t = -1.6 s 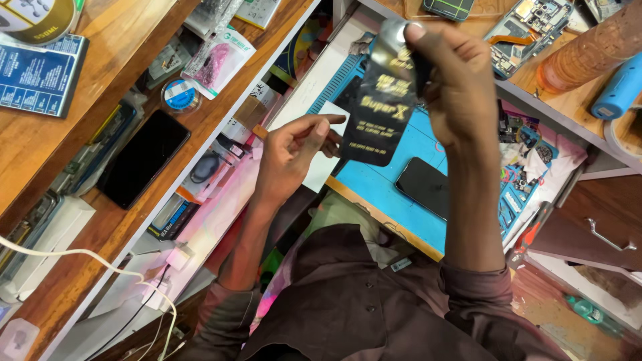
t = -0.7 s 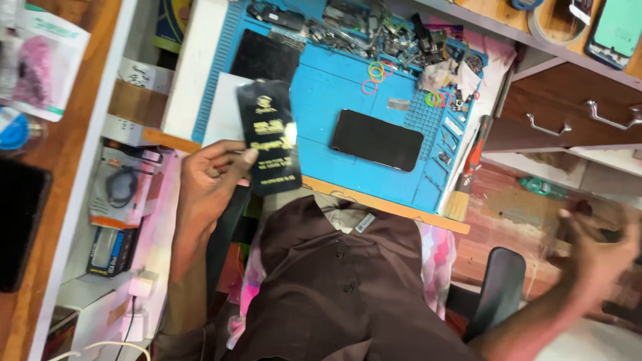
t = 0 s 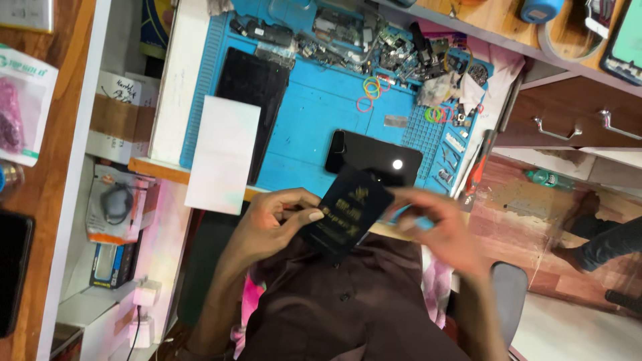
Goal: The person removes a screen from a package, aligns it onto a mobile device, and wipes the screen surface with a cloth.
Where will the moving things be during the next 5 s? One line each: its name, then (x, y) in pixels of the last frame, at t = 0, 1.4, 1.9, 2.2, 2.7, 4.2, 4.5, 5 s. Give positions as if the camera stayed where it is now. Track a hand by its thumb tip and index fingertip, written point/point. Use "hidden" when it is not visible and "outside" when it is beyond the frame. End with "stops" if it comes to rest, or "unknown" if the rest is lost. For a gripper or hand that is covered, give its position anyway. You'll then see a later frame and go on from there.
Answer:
black backing film with gold lettering: (347, 215) (501, 268) (496, 293) (448, 208) (434, 202) (428, 194) (373, 174) (436, 338)
clear glass screen protector: (347, 215) (501, 268) (496, 293) (448, 209) (434, 203) (428, 195) (373, 175) (436, 338)
left hand: (322, 212)/(325, 212) (310, 174)/(307, 176) (308, 177)/(303, 175) (310, 177)/(305, 175) (309, 180)/(304, 178) (291, 168)/(292, 168) (292, 168)/(293, 166) (309, 204)/(302, 207)
right hand: (404, 222)/(388, 197) (502, 242)/(496, 248) (498, 252)/(486, 257) (455, 205)/(453, 212) (436, 196)/(446, 219) (429, 188)/(442, 213) (368, 161)/(390, 186) (423, 210)/(417, 220)

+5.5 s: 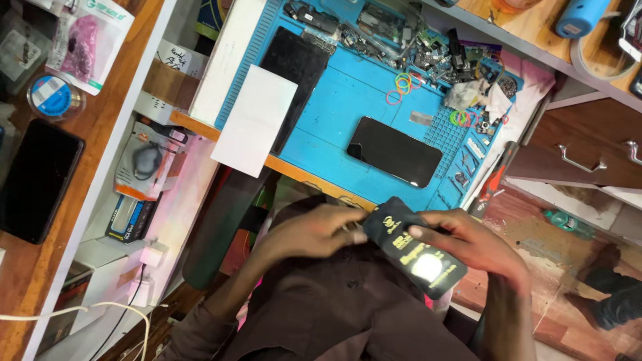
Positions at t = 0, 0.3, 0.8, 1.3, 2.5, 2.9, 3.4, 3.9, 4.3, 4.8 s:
black backing film with gold lettering: (414, 248) (393, 248) (395, 224) (392, 209) (407, 204) (390, 202) (396, 202) (456, 127) (446, 85) (434, 83)
clear glass screen protector: (416, 250) (396, 250) (397, 225) (393, 210) (410, 207) (413, 209) (466, 227) (526, 163) (493, 117) (483, 110)
left hand: (366, 238)/(372, 225) (358, 208)/(368, 212) (352, 204)/(356, 205) (346, 196)/(355, 194) (340, 189)/(348, 184) (338, 194)/(349, 187) (340, 187)/(348, 179) (401, 106)/(404, 103) (407, 64)/(409, 64) (400, 59)/(396, 56)
right hand: (417, 232)/(408, 239) (392, 235)/(412, 241) (393, 258)/(411, 195) (407, 247)/(421, 182) (423, 265)/(445, 168) (397, 248)/(421, 172) (420, 256)/(451, 176) (477, 194)/(524, 115) (466, 134)/(502, 70) (471, 134)/(507, 76)

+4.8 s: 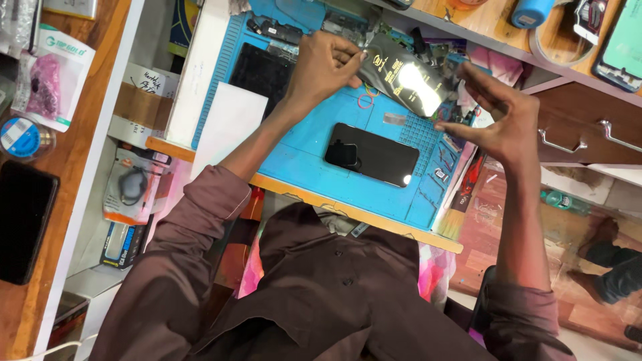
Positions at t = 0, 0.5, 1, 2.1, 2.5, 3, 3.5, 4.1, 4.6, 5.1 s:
clear glass screen protector: (448, 98) (392, 134) (374, 154) (370, 149) (368, 148) (367, 148) (366, 148) (366, 148) stops
left hand: (363, 57)/(359, 54) (357, 151)/(364, 87) (336, 170)/(347, 125) (329, 165)/(338, 118) (325, 166)/(333, 116) (315, 167)/(323, 113) (313, 169)/(324, 115) (312, 168)/(322, 120) (326, 168)/(342, 124) (327, 167)/(340, 124)
right hand: (439, 123)/(467, 63) (414, 172)/(425, 111) (397, 188)/(411, 135) stops

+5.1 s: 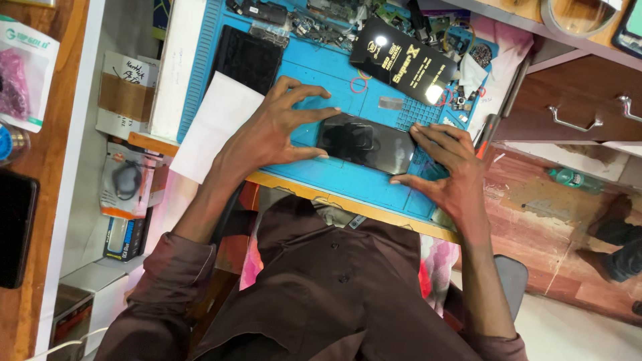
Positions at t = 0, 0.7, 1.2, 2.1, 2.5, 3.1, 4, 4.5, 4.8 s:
left hand: (323, 160)/(336, 114) (321, 159)/(336, 116) (322, 159)/(337, 115) (320, 160)/(332, 110) (324, 151)/(328, 111) (327, 108)/(325, 103) (333, 108)/(333, 101) stops
right hand: (393, 181)/(414, 129) (392, 182)/(414, 129) (392, 181)/(414, 128) (409, 170)/(427, 119) (436, 144)/(440, 123) (431, 144)/(432, 127) (429, 141)/(429, 126) stops

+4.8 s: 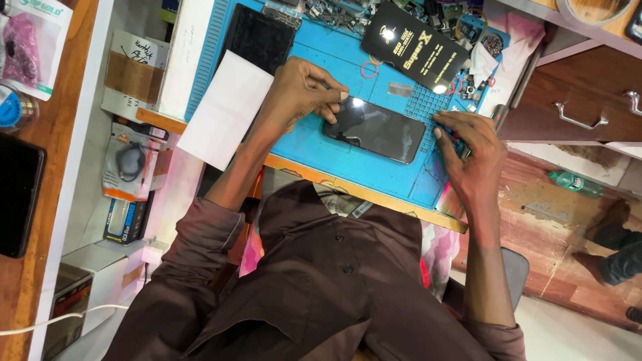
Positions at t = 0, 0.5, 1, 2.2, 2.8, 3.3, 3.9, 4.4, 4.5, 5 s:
clear glass screen protector: (373, 129) (376, 132) (375, 131) (448, 157) (463, 155) (457, 145) (441, 141) (425, 141) (421, 140) (429, 143)
black smartphone: (373, 129) (373, 129) (375, 131) (449, 157) (463, 154) (457, 145) (441, 141) (425, 141) (421, 140) (429, 143)
left hand: (343, 96)/(344, 90) (345, 96)/(346, 92) (338, 107)/(339, 87) (362, 158)/(375, 86) (377, 170)/(391, 88) (384, 170)/(391, 73) (383, 172)/(385, 70) (402, 171)/(378, 61) (401, 175)/(372, 64) (395, 171)/(375, 96)
right hand: (437, 130)/(438, 116) (396, 168)/(422, 110) (392, 160)/(418, 115) (470, 203)/(536, 130) (478, 202)/(587, 120) (472, 201)/(581, 113) (446, 191)/(566, 109) (423, 191)/(528, 110) (422, 189)/(521, 107) (462, 158)/(496, 86)

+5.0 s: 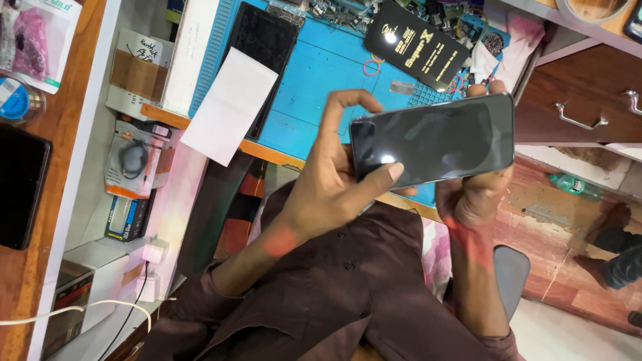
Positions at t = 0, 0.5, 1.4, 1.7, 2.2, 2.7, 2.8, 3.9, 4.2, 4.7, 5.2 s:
clear glass screen protector: (433, 141) (457, 167) (498, 196) (502, 197) (504, 199) (499, 197) (496, 196) (475, 186) (436, 181) (425, 173) (413, 170)
black smartphone: (433, 141) (457, 167) (498, 196) (502, 197) (504, 199) (499, 197) (496, 196) (475, 186) (436, 181) (425, 173) (413, 170)
left hand: (400, 168)/(380, 94) (395, 182)/(413, 113) (421, 206)/(448, 162) (424, 207)/(445, 157) (420, 211)/(450, 156) (415, 205)/(446, 154) (416, 201)/(444, 153) (401, 189)/(421, 154) (393, 189)/(400, 165) (395, 161)/(400, 142) (394, 151)/(397, 146)
right hand: (466, 157)/(500, 86) (488, 199)/(549, 99) (481, 235)/(553, 138) (483, 232)/(558, 139) (495, 223)/(576, 132) (495, 220)/(567, 131) (492, 222)/(561, 130) (475, 223)/(512, 130) (471, 201)/(485, 112) (454, 193)/(475, 114) (441, 192)/(458, 115)

